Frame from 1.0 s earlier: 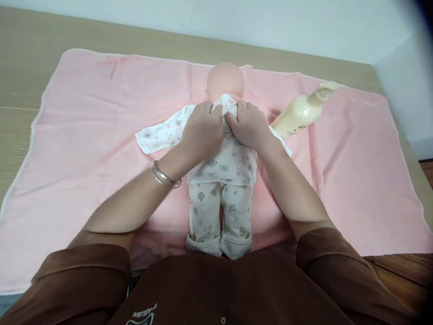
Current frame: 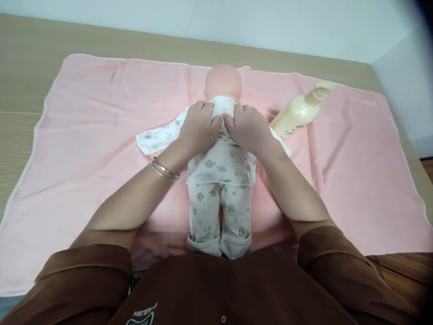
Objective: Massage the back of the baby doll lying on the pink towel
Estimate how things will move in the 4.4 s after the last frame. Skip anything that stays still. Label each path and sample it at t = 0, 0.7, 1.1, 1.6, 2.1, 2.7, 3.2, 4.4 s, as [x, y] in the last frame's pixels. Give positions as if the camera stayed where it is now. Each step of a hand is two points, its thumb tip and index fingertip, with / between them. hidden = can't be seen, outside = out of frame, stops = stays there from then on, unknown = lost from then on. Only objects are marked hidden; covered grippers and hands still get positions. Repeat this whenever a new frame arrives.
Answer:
left hand: [214, 117]/[216, 114] [215, 119]/[219, 122] [214, 113]/[212, 116] [217, 112]/[211, 114] [215, 113]/[213, 113] [209, 109]/[210, 119] [212, 116]/[215, 121] [217, 110]/[214, 107]
right hand: [225, 114]/[234, 115] [224, 111]/[233, 116] [224, 113]/[231, 119] [223, 110]/[232, 114] [223, 110]/[232, 114] [224, 124]/[226, 120] [223, 114]/[232, 114] [223, 110]/[233, 116]

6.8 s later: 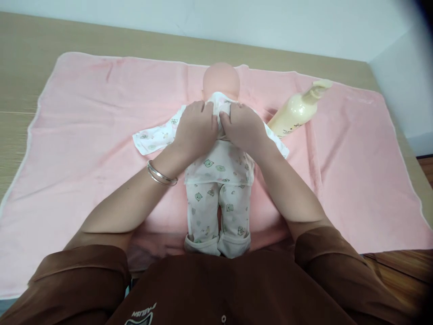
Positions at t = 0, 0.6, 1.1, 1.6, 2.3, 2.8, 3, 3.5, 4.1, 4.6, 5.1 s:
left hand: [213, 117]/[217, 120] [210, 110]/[212, 113] [210, 111]/[211, 106] [211, 114]/[214, 116] [210, 109]/[213, 118] [210, 112]/[211, 120] [210, 107]/[210, 117] [210, 113]/[212, 119] [211, 113]/[209, 111] [212, 111]/[209, 110] [209, 117]/[214, 124]

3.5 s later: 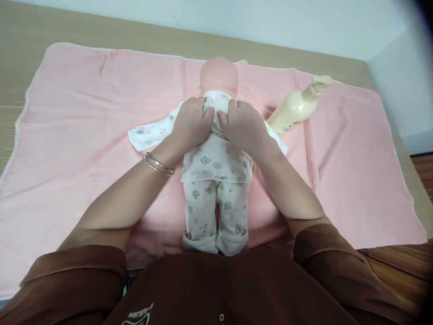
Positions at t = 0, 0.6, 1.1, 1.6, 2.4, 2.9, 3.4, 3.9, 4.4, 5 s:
left hand: [207, 109]/[210, 116] [209, 109]/[207, 107] [209, 108]/[206, 106] [206, 113]/[212, 121] [207, 108]/[210, 114] [211, 119]/[218, 115] [211, 109]/[211, 103] [211, 110]/[210, 103] [210, 107]/[211, 103] [194, 94]/[191, 83]
right hand: [219, 110]/[228, 113] [218, 106]/[228, 109] [218, 106]/[228, 109] [219, 107]/[230, 112] [214, 115]/[216, 111] [223, 103]/[226, 106] [221, 106]/[227, 115] [219, 106]/[228, 110] [220, 116]/[217, 105] [218, 118]/[216, 95]

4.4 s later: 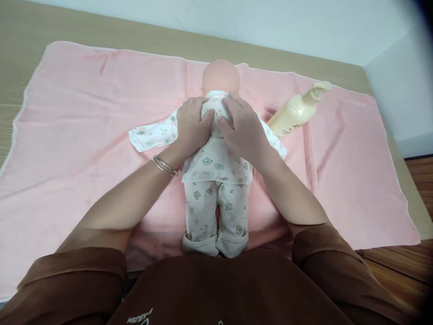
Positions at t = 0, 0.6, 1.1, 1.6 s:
baby doll in white patterned pajamas: [217, 155] [217, 155] [229, 157] [229, 157]
left hand: [212, 109]/[212, 105] [196, 96]/[194, 86] [247, 54]/[258, 56] unknown
right hand: [222, 118]/[219, 107] [220, 120]/[218, 98] [282, 85]/[261, 73] [324, 44]/[301, 59]

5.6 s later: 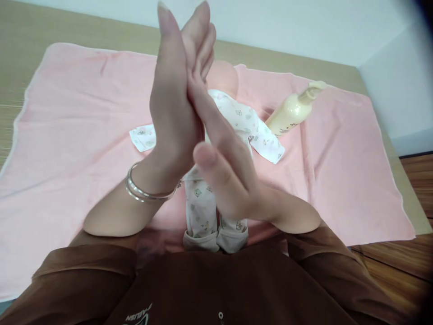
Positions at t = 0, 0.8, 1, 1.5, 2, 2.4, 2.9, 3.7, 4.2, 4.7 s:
left hand: [137, 24]/[205, 7] [208, 105]/[210, 106] [211, 100]/[208, 103] [209, 105]/[210, 107] [210, 108]/[211, 106] [214, 118]/[215, 111] [211, 108]/[212, 109] [220, 119]/[220, 111] [212, 111]/[212, 107] [214, 112]/[211, 104]
right hand: [199, 124]/[179, 81] [234, 111]/[228, 103] [217, 124]/[217, 105] [215, 125]/[215, 104] [215, 126]/[217, 103] [231, 104]/[230, 104] [222, 121]/[224, 103] [228, 107]/[229, 113] [221, 117]/[225, 110] [220, 109]/[229, 111]

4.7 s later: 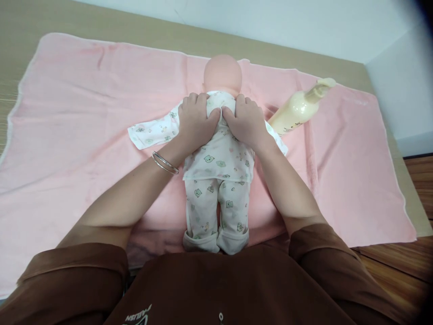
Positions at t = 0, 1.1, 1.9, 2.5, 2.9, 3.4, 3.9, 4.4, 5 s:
right hand: [222, 106]/[231, 108] [226, 109]/[228, 112] [230, 106]/[231, 109] [224, 105]/[230, 110] [223, 106]/[231, 109] [224, 106]/[232, 107] [221, 119]/[229, 102] [228, 105]/[232, 102] [229, 103]/[231, 106]

